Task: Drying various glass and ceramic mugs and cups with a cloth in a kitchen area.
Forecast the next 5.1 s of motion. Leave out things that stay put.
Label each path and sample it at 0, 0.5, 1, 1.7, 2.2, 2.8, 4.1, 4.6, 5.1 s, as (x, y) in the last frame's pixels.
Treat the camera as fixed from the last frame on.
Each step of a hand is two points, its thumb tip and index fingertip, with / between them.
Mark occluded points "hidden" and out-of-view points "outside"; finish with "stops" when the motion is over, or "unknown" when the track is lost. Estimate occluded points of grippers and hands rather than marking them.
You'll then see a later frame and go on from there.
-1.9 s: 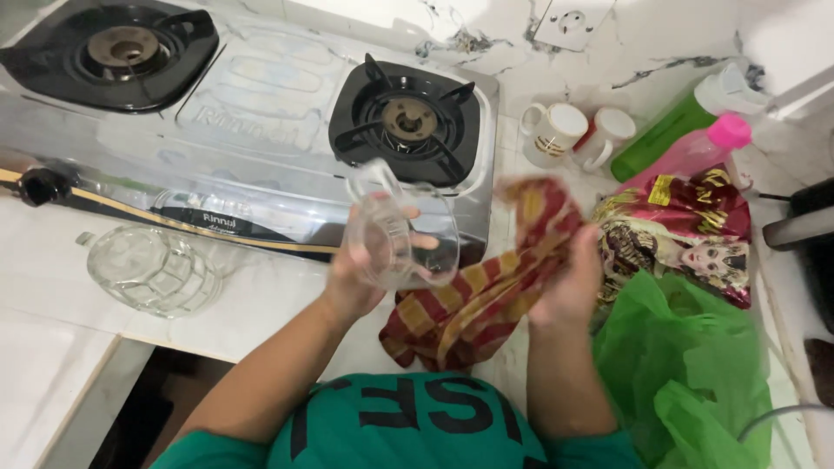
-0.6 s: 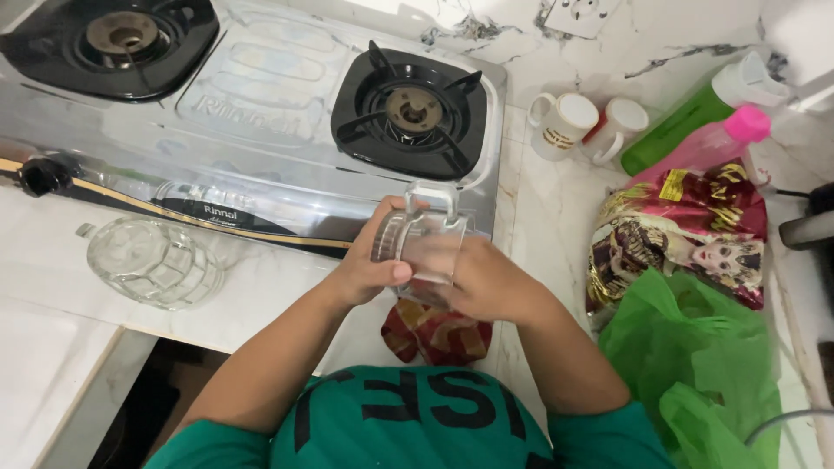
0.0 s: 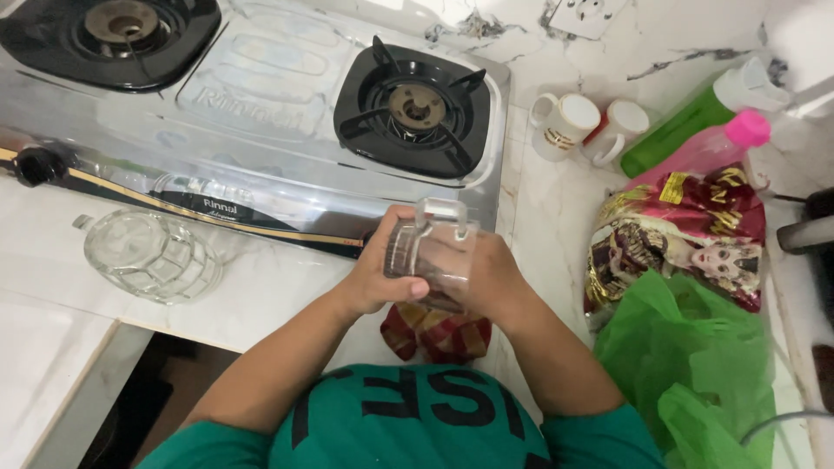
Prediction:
small clear glass mug: (431, 255) (427, 245) (436, 238) (413, 223) (415, 215) (436, 254) (236, 346) (288, 289) (270, 278)
red and yellow checked cloth: (437, 326) (438, 321) (444, 307) (442, 289) (477, 274) (466, 301) (479, 290) stops
left hand: (420, 288)/(426, 221) (380, 251)/(416, 203) (380, 231)/(420, 218) (379, 225)/(386, 225) (357, 223)/(365, 228) (377, 252)/(389, 252) (195, 357)/(225, 337) (253, 333)/(254, 298) (259, 338)/(260, 301)
right hand: (423, 268)/(419, 249) (437, 307)/(433, 283) (493, 213)/(473, 222) (449, 252)/(453, 219) (541, 210)/(514, 185) (496, 200)/(451, 187) (230, 387)/(209, 319) (287, 321)/(297, 251) (276, 309)/(277, 243)

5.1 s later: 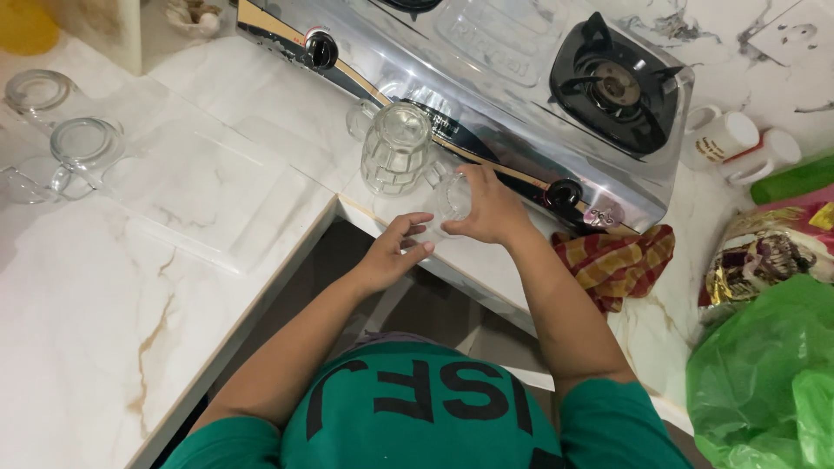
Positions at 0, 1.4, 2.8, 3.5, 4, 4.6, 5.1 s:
red and yellow checked cloth: (615, 263) (615, 263) (615, 263) (615, 263) (661, 263) (726, 247) (677, 260)
white ceramic mug with red picture and gold lettering: (769, 155) (769, 155) outside (598, 224) (623, 201) (670, 202) (651, 208)
left hand: (430, 248)/(430, 218) (601, 223)/(612, 218) (642, 170)/(651, 186) (564, 187)/(624, 214) (598, 173)/(636, 180) (675, 204)/(655, 146) (671, 212)/(653, 157)
right hand: (446, 228)/(461, 170) (749, 174)/(759, 180) outside (681, 255)/(696, 219) (729, 242)/(743, 238) (715, 233)/(771, 184) (678, 223)/(688, 195)

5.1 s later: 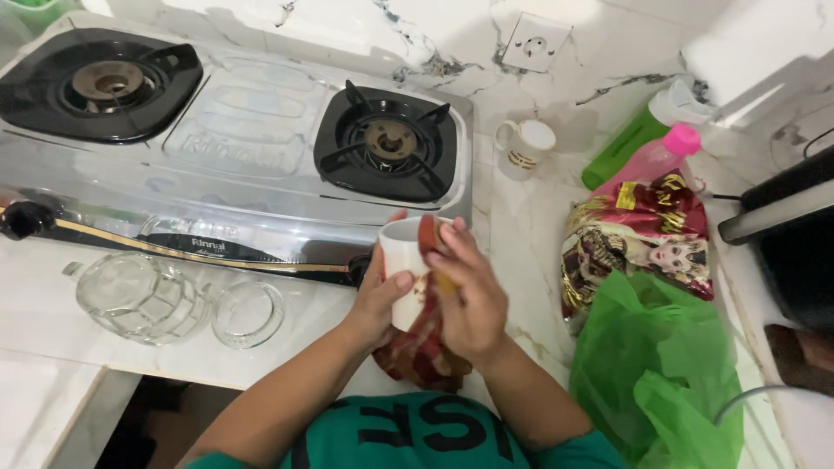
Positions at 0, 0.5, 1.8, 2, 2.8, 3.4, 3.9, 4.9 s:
red and yellow checked cloth: (427, 326) (427, 329) (434, 310) (457, 303) (460, 300) (437, 288) (460, 282) (457, 307)
white ceramic mug with red picture and gold lettering: (409, 270) (412, 258) (427, 245) (456, 245) (446, 257) (431, 224) (443, 238) (447, 257)
left hand: (413, 275)/(408, 213) (416, 265)/(412, 203) (416, 239)/(416, 197) (401, 235)/(417, 196) (388, 226)/(419, 220) (404, 227)/(411, 192) (424, 259)/(419, 200) (386, 206)/(410, 233)
right hand: (431, 280)/(430, 249) (445, 257)/(473, 206) (405, 283)/(417, 235) (474, 243)/(489, 237) (467, 245)/(540, 200) (441, 238)/(490, 190) (490, 216)/(519, 171) (487, 281)/(494, 195)

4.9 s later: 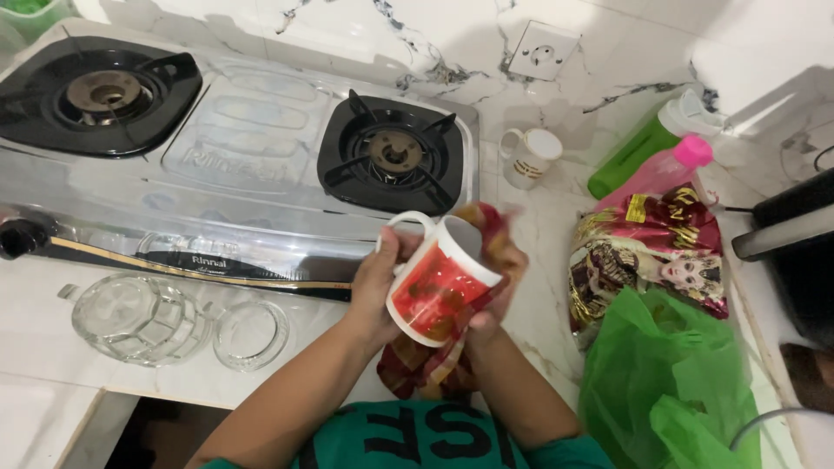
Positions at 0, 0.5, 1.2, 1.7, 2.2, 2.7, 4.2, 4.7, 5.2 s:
red and yellow checked cloth: (450, 339) (457, 337) (441, 351) (432, 330) (430, 358) (419, 332) (445, 313) (419, 361) (413, 346)
white ceramic mug with red picture and gold lettering: (440, 281) (457, 269) (432, 277) (405, 258) (422, 299) (392, 256) (421, 316) (428, 313) (420, 292)
left hand: (376, 229)/(401, 258) (472, 349)/(437, 210) (423, 322)/(399, 205) (401, 278)/(370, 208) (416, 317)/(412, 234) (377, 253)/(402, 238) (414, 357)/(424, 275) (411, 345)/(430, 278) (393, 281)/(425, 233)
right hand: (481, 321)/(490, 223) (520, 257)/(491, 261) (495, 251)/(460, 218) (464, 273)/(485, 225) (482, 242)/(471, 225) (416, 271)/(433, 251) (472, 337)/(468, 260) (443, 356)/(428, 322) (432, 320)/(417, 295)

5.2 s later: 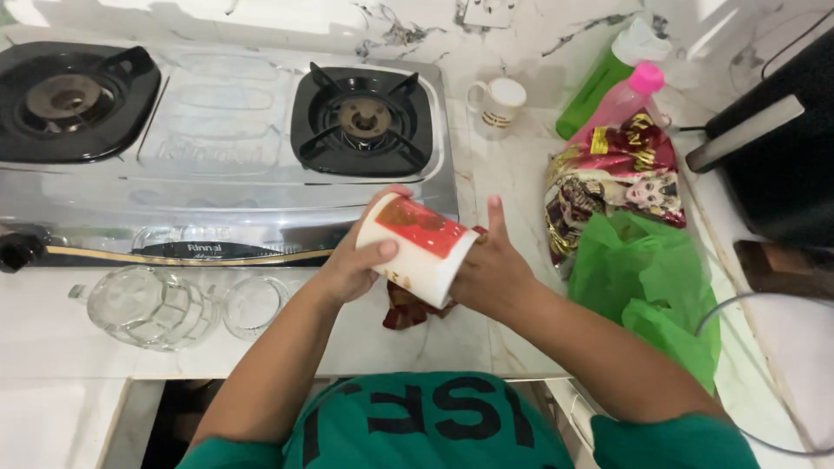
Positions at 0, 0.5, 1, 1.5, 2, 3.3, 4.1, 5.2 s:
red and yellow checked cloth: (417, 304) (408, 304) (412, 303) (410, 304) (411, 304) (402, 312) (479, 255) (480, 275)
white ceramic mug with red picture and gold lettering: (417, 249) (413, 244) (414, 244) (422, 242) (429, 244) (419, 255) (359, 228) (358, 253)
left hand: (389, 241)/(411, 191) (387, 249)/(394, 181) (379, 263)/(394, 186) (314, 238)/(383, 182) (403, 276)/(385, 183) (398, 261)/(397, 204) (293, 223)/(337, 184) (281, 244)/(328, 190)
right hand: (432, 276)/(414, 254) (420, 303)/(406, 251) (423, 276)/(419, 258) (421, 283)/(419, 257) (421, 299)/(413, 261) (414, 293)/(394, 251) (515, 235)/(535, 196) (507, 223)/(523, 199)

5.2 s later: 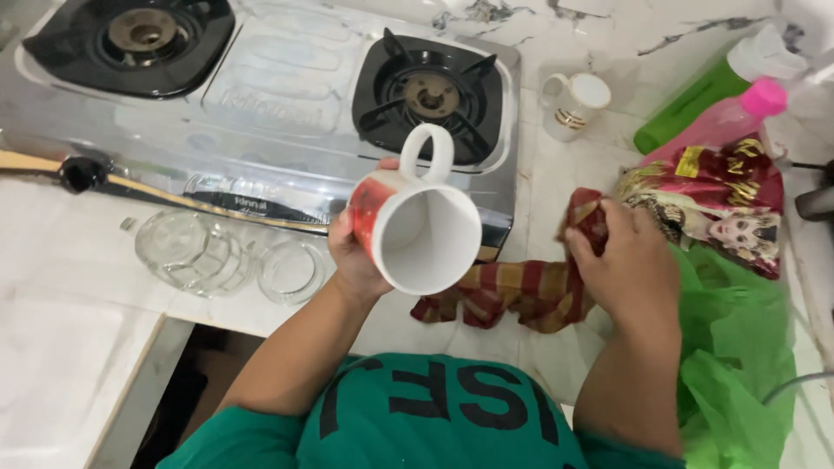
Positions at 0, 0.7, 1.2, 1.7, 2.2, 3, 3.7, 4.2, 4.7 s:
red and yellow checked cloth: (534, 280) (483, 265) stops
white ceramic mug with red picture and gold lettering: (416, 232) (405, 310) (369, 284) outside (18, 207) (43, 207) (49, 210) (46, 208) (23, 237)
left hand: (344, 208)/(398, 161) (407, 351)/(437, 280) (367, 360)/(308, 258) (147, 276)/outside (85, 207)/outside (110, 203)/outside (115, 204)/outside (111, 204)/outside (181, 235)/(168, 197)
right hand: (577, 232)/(601, 209) (461, 317)/(443, 278) (443, 275)/(428, 277) (287, 210)/(284, 155) (428, 153)/(427, 139) (451, 156)/(455, 155) (464, 153)/(470, 159) (461, 157)/(465, 158) (476, 175)/(479, 168)

